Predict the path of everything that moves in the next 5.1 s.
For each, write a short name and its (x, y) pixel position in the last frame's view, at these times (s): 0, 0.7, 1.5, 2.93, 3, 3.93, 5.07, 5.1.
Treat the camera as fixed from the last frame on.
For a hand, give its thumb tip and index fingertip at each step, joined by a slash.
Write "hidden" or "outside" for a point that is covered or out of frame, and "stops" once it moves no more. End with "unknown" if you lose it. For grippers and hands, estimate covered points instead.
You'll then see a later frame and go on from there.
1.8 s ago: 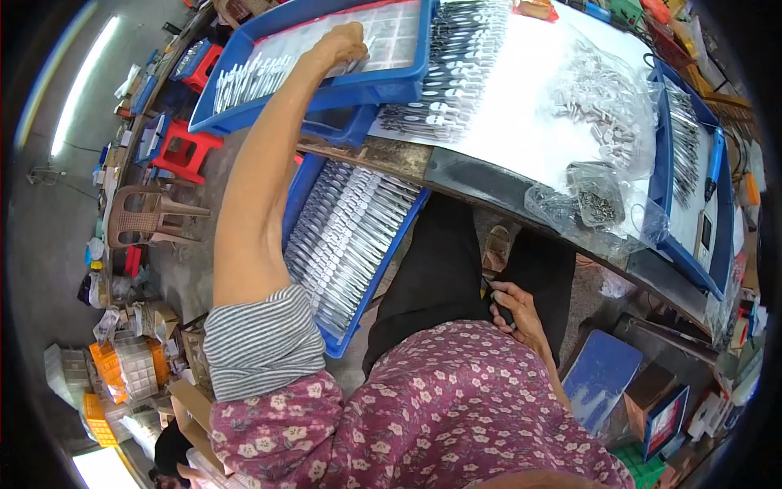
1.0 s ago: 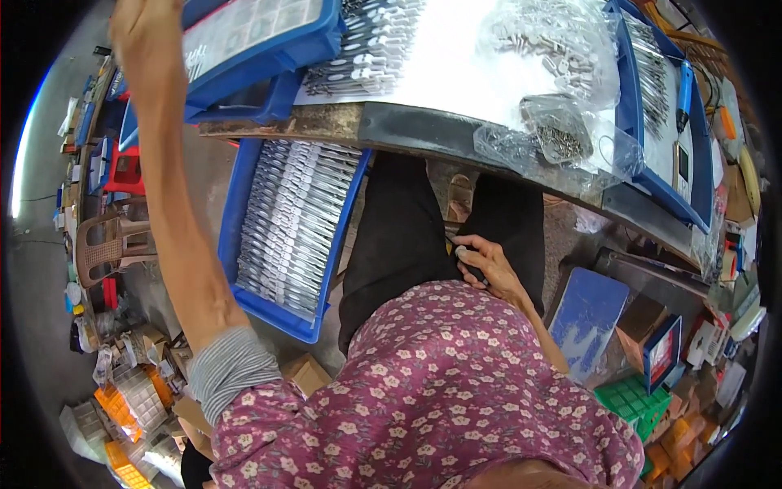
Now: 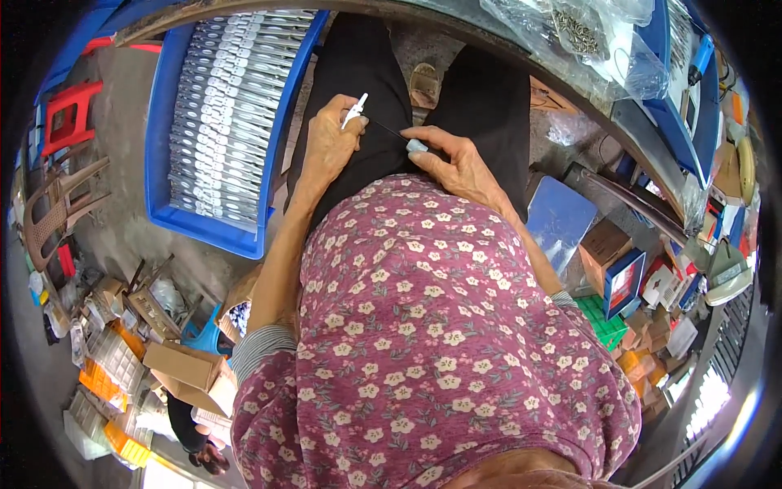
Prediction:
white and silver drawing compass: (349, 117) (358, 114) (357, 113) (376, 110) (377, 115) (381, 116) stops
left hand: (363, 119)/(363, 111) (362, 118)/(355, 109) (360, 116)/(353, 108) (378, 117)/(371, 106) (378, 120)/(371, 110) (389, 118)/(380, 116) (386, 117)/(382, 109) (386, 117)/(383, 108)
right hand: (416, 154)/(407, 139) (421, 164)/(407, 135) (405, 144)/(395, 135) (427, 164)/(418, 139) (421, 169)/(422, 148) (411, 147)/(409, 129) (414, 158)/(411, 143) (414, 156)/(411, 142)

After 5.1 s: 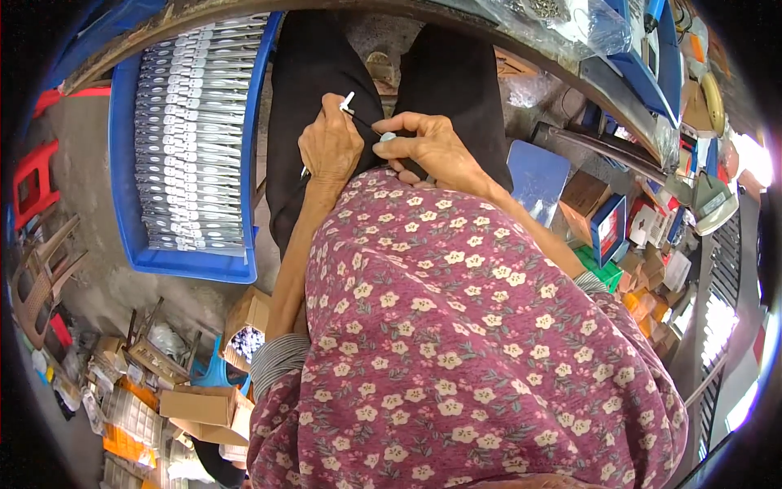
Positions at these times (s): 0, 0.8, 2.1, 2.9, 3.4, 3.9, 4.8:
screwdriver with black and grey handle: (389, 138) (409, 138) hidden (407, 128) (401, 137) stops
white and silver drawing compass: (343, 109) (333, 112) (153, 228) (188, 240) hidden hidden hidden
left hand: (344, 112)/(339, 104) (342, 103)/(332, 103) (154, 233)/(154, 227) (170, 242)/(174, 242) (108, 222)/(106, 223) unknown
right hand: (383, 147)/(375, 132) (409, 135)/(394, 125) unknown

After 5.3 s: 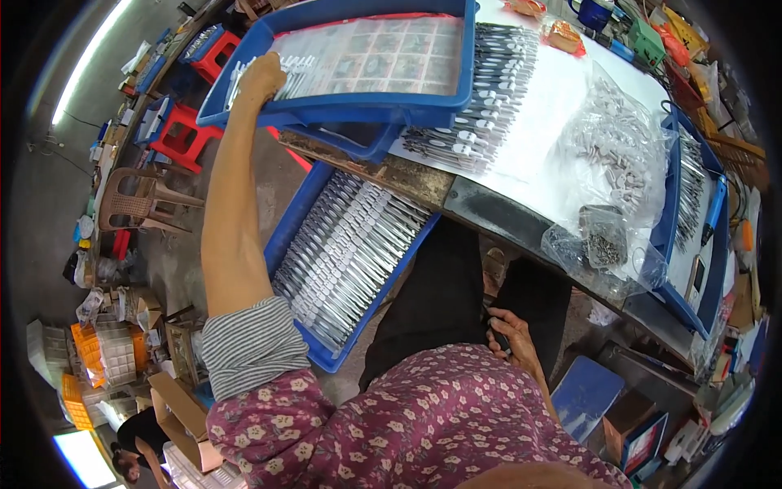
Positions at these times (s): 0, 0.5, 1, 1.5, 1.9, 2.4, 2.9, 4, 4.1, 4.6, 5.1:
screwdriver with black and grey handle: (495, 326) (495, 325) (496, 323) (480, 326) (479, 327) (479, 319) (480, 318) (477, 330) (478, 327) stops
white and silver drawing compass: hidden (270, 45) (260, 121) (440, 289) stops
left hand: (274, 72)/(272, 66) (278, 47)/(271, 43) (279, 114)/(271, 97) (443, 293)/(443, 282) (441, 294)/(442, 287) (443, 294)/(442, 288) (444, 296)/(441, 289) (444, 296)/(440, 290) stops
right hand: (494, 320)/(490, 312) (497, 321)/(492, 314) (496, 332)/(492, 316) (480, 336)/(476, 320) (480, 334)/(475, 319) (484, 340)/(477, 320) (484, 339)/(476, 319) (477, 326)/(469, 315) (477, 327)/(469, 314) (474, 332)/(469, 318) (471, 333)/(469, 316)

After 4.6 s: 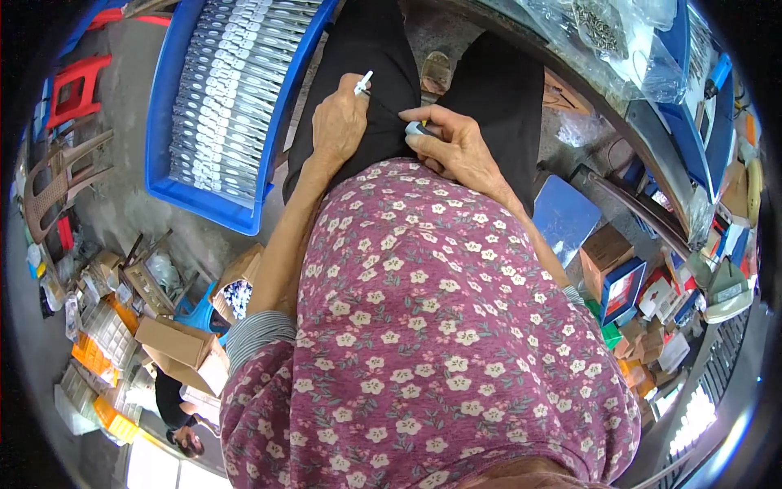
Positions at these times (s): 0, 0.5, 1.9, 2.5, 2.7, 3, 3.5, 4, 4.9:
screwdriver with black and grey handle: (415, 128) (413, 128) (432, 137) (461, 140) (462, 132) (459, 128) stops
white and silver drawing compass: (359, 89) (362, 88) (378, 97) (353, 83) (272, 93) (183, 155) (221, 187) (224, 184) (226, 182)
left hand: (363, 92)/(359, 87) (363, 92)/(359, 88) (385, 100)/(379, 98) (356, 89)/(344, 81) (278, 94)/(274, 89) (185, 152)/(183, 149) (207, 180)/(207, 186) (208, 178)/(207, 181) (211, 177)/(213, 185)
right hand: (415, 138)/(406, 121) (411, 140)/(404, 118) (431, 124)/(415, 115) (455, 132)/(444, 117) (463, 121)/(448, 109) (460, 117)/(446, 106) (458, 117)/(445, 105) stops

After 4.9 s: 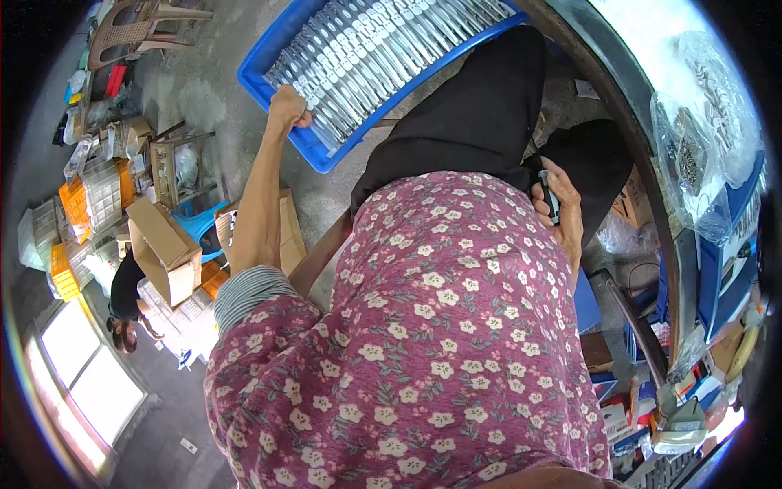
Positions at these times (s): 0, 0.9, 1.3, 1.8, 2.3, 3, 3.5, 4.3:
right hand: (552, 175)/(544, 161) (546, 182)/(537, 168) (543, 181)/(535, 168) (542, 181)/(534, 168) (544, 181)/(536, 168) (544, 180)/(537, 166) (545, 187)/(538, 173) (536, 190)/(534, 167)

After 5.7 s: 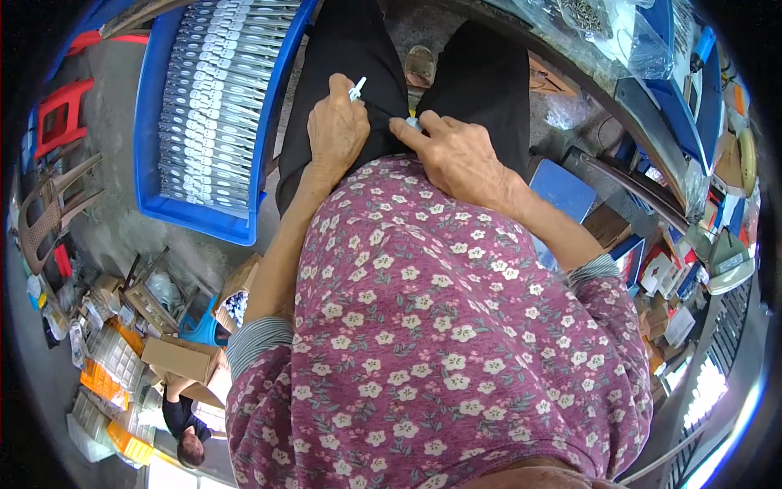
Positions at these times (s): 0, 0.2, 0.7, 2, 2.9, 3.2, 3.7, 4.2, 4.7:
screwdriver with black and grey handle: (413, 123) (412, 123) (402, 126) (407, 125) (412, 127) (408, 129) (413, 128) (433, 131) (437, 122)
white and silver drawing compass: (352, 95) (354, 95) (354, 93) (351, 91) (359, 105) (360, 103) (354, 100) (344, 99) (178, 159)
left hand: (355, 101)/(347, 91) (357, 102)/(347, 90) (358, 98)/(349, 89) (353, 93)/(344, 87) (367, 100)/(360, 97) (366, 101)/(357, 98) (366, 93)/(357, 91) (354, 87)/(343, 83) (163, 141)/(164, 140)
right hand: (423, 151)/(401, 122) (418, 153)/(398, 123) (400, 136)/(394, 118) (408, 136)/(400, 117) (417, 152)/(408, 128) (405, 134)/(400, 109) (411, 117)/(403, 115) (432, 127)/(418, 114) (438, 115)/(427, 105)

